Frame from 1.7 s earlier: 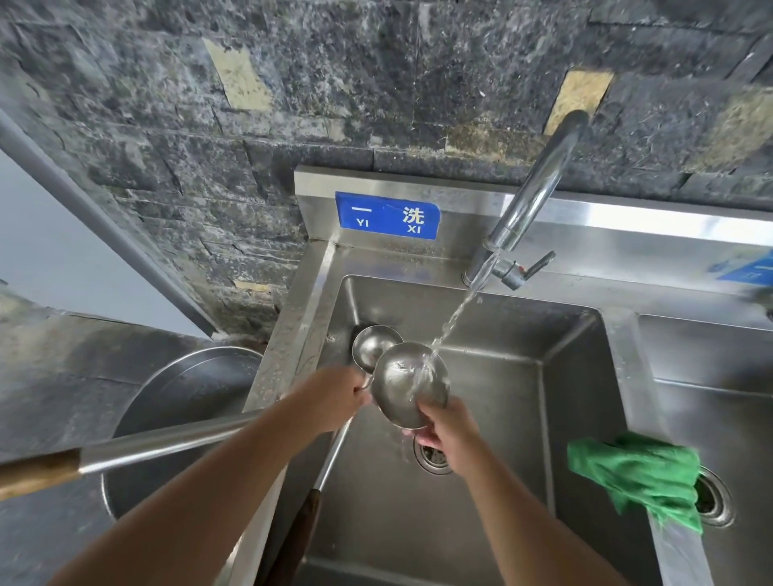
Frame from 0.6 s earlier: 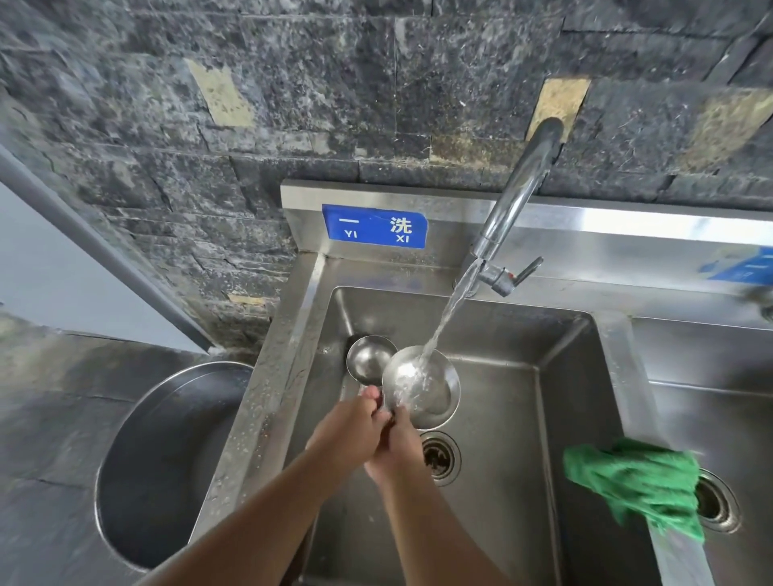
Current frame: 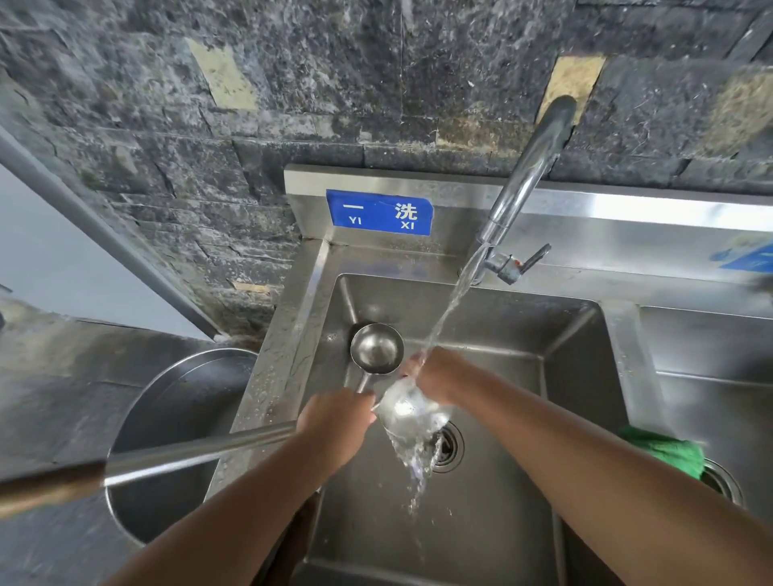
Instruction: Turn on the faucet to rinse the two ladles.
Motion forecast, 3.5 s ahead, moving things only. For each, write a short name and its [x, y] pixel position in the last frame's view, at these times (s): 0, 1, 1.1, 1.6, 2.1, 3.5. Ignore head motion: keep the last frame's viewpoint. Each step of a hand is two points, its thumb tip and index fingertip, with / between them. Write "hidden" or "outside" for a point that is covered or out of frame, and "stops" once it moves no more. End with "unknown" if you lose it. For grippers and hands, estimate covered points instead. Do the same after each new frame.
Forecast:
steel ladle with light wooden handle: [411, 408] [440, 370] [441, 361] [433, 339] [444, 354] [435, 359]
left hand: [372, 410]/[360, 405] [402, 400]/[390, 417] [414, 395]/[405, 416] [415, 384]/[424, 429] [395, 477]/[389, 483] [422, 486]/[425, 483]
right hand: [419, 375]/[407, 369] [469, 351]/[447, 362] [456, 369]/[435, 384] [421, 373]/[396, 384] [410, 388]/[410, 385] [416, 452]/[418, 472]

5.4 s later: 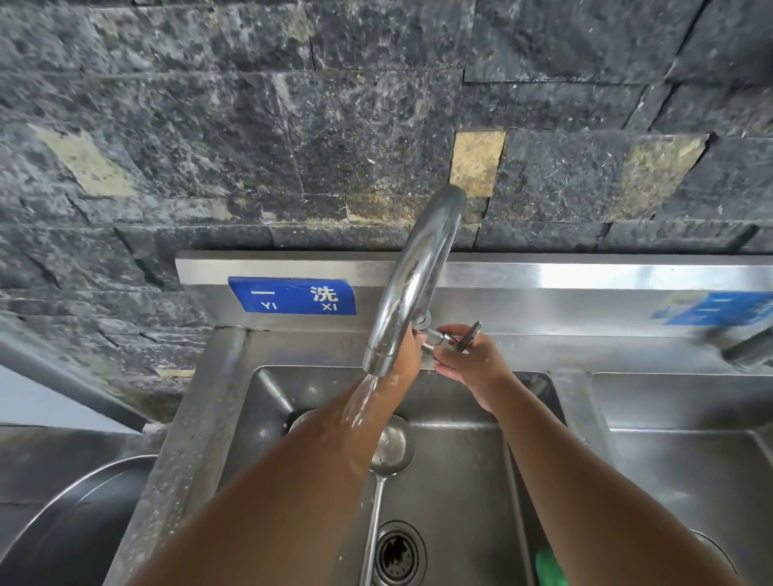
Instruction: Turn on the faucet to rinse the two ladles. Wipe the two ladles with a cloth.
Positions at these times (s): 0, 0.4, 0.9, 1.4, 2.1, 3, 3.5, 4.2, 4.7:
steel ladle with dark wooden handle: [301, 420] [301, 420] hidden hidden [316, 439] [363, 423] [471, 439] [496, 456] [567, 471]
right hand: [432, 354]/[436, 336] [432, 350]/[435, 339] [432, 350]/[437, 340] [427, 349]/[439, 330] [310, 504]/[320, 503] [313, 521]/[299, 524] [359, 550]/[340, 536] [384, 579]/[368, 558] outside/[578, 581]

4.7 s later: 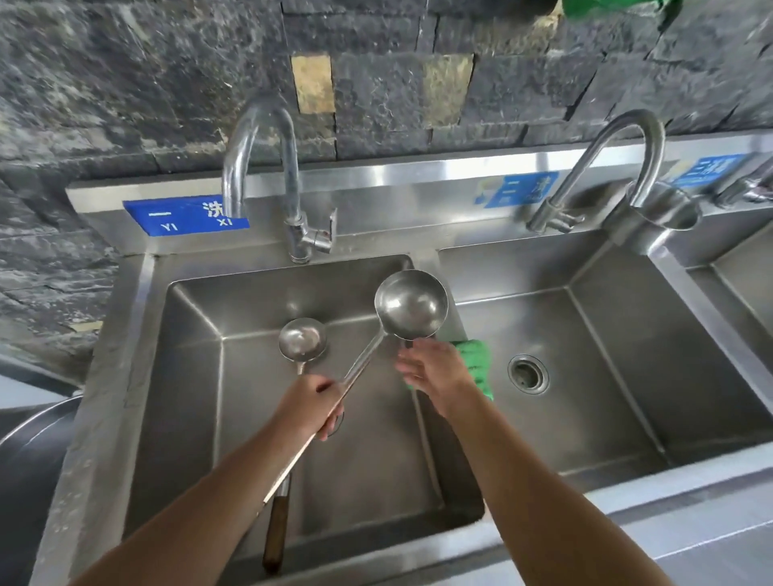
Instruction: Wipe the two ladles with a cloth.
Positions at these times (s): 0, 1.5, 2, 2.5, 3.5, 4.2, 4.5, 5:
steel ladle with dark wooden handle: [411, 303] [359, 258] [368, 273] [412, 273] [405, 250] [426, 293] [398, 255] [391, 292]
green cloth: [475, 365] [338, 363] [314, 360] [342, 331] [255, 416] [358, 337] [247, 397] [295, 363]
left hand: [339, 389]/[333, 414] [293, 383]/[302, 393] [291, 397]/[295, 412] [287, 415]/[275, 424] [247, 428]/[250, 429] [183, 480]/[181, 478] [230, 437]/[225, 438] [158, 476]/[162, 473]
right hand: [405, 356]/[404, 348] [360, 348]/[354, 342] [362, 312]/[316, 322] [349, 308]/[347, 312] [243, 390]/[259, 383] [355, 308]/[360, 320] [249, 363]/[260, 369] [299, 335]/[309, 345]

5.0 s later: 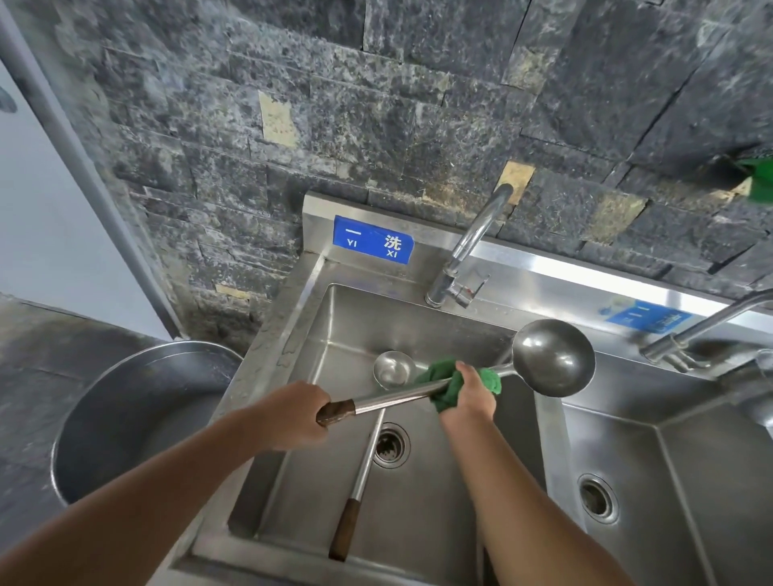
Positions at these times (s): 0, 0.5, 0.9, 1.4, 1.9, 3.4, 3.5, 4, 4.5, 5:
steel ladle with dark wooden handle: [552, 358] [514, 398] [469, 385] [452, 414] [474, 417] [458, 411] [447, 429] [451, 412] [424, 385] [451, 408]
green cloth: [452, 383] [440, 406] [422, 436] [463, 395] [459, 387] [435, 455] [457, 473] [412, 451] [473, 435] [497, 438]
left hand: [317, 427]/[316, 426] [351, 424]/[344, 422] [399, 404]/[380, 415] [382, 410]/[357, 420] [392, 414]/[365, 422] [372, 415]/[344, 420] [373, 426]/[343, 429] [368, 417]/[344, 424] [361, 424]/[343, 439] [379, 426]/[342, 437]
right hand: [450, 363]/[454, 374] [437, 387]/[434, 396] [432, 396]/[427, 410] [450, 396]/[472, 381] [453, 413]/[458, 386] [434, 443]/[423, 435] [452, 457]/[436, 448] [421, 436]/[424, 427] [501, 410]/[487, 407] [450, 365]/[443, 366]

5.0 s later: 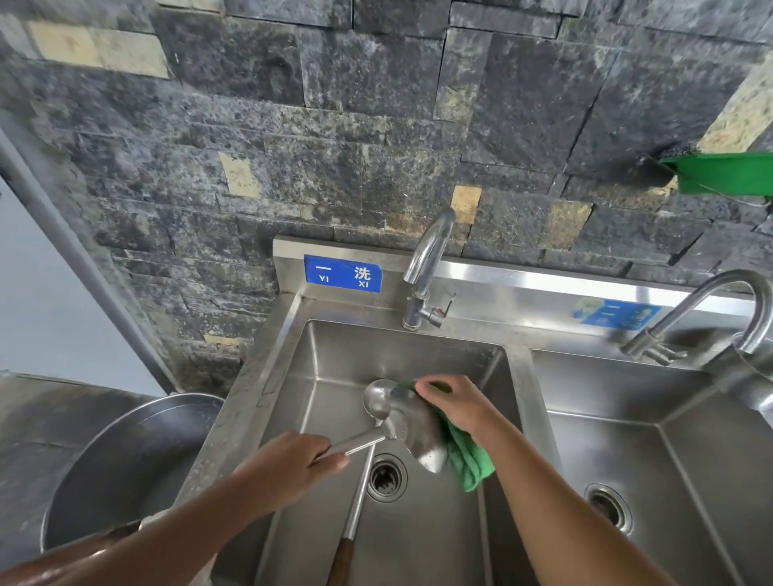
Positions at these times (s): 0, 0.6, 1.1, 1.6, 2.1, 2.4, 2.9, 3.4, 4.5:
steel ladle with dark wooden handle: [418, 428] [404, 415] [388, 403] [432, 370] [411, 362] [366, 361] [335, 388] stops
green cloth: [466, 452] [436, 464] [390, 382] [352, 437] [353, 447] [318, 467] [314, 499] [306, 504] [367, 519]
left hand: [346, 455]/[312, 470] [341, 448]/[311, 473] [342, 436]/[315, 462] [343, 412]/[336, 455] [295, 506]/[286, 524] [298, 502]/[291, 516] [303, 482]/[300, 493] [293, 483]/[292, 496] [357, 564]/[358, 561]
right hand: [412, 385]/[408, 387] [427, 389]/[421, 387] [383, 398]/[379, 380] [357, 396]/[328, 423] [353, 386]/[358, 401] [316, 417]/[323, 432] [302, 466]/[303, 480] [294, 461]/[298, 473] [393, 488]/[373, 497]

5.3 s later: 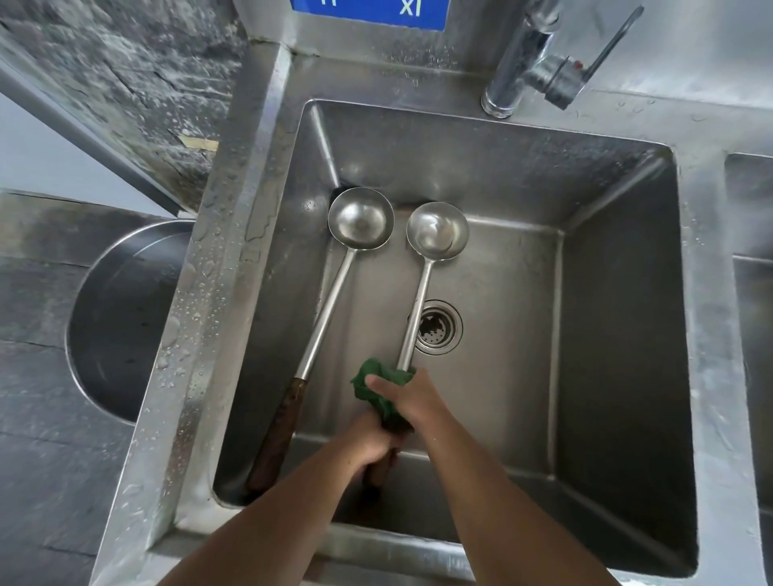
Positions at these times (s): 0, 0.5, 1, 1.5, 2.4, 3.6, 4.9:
steel ladle with light wooden handle: [437, 231] [485, 233] [722, 219] [770, 307] outside [538, 262] [575, 341]
green cloth: [380, 389] [376, 374] [479, 326] [621, 314] [445, 331] [475, 375] [523, 310]
left hand: [400, 440]/[404, 438] [390, 416]/[388, 424] [407, 432]/[339, 452] [331, 437]/[273, 418] [392, 383]/[356, 360] [417, 371]/[385, 363] [417, 419]/[384, 392]
right hand: [360, 371]/[390, 379] [367, 372]/[378, 368] [471, 317]/[482, 312] [640, 294]/[638, 299] [442, 306]/[422, 290] [505, 350]/[451, 323] [563, 274]/[557, 289]

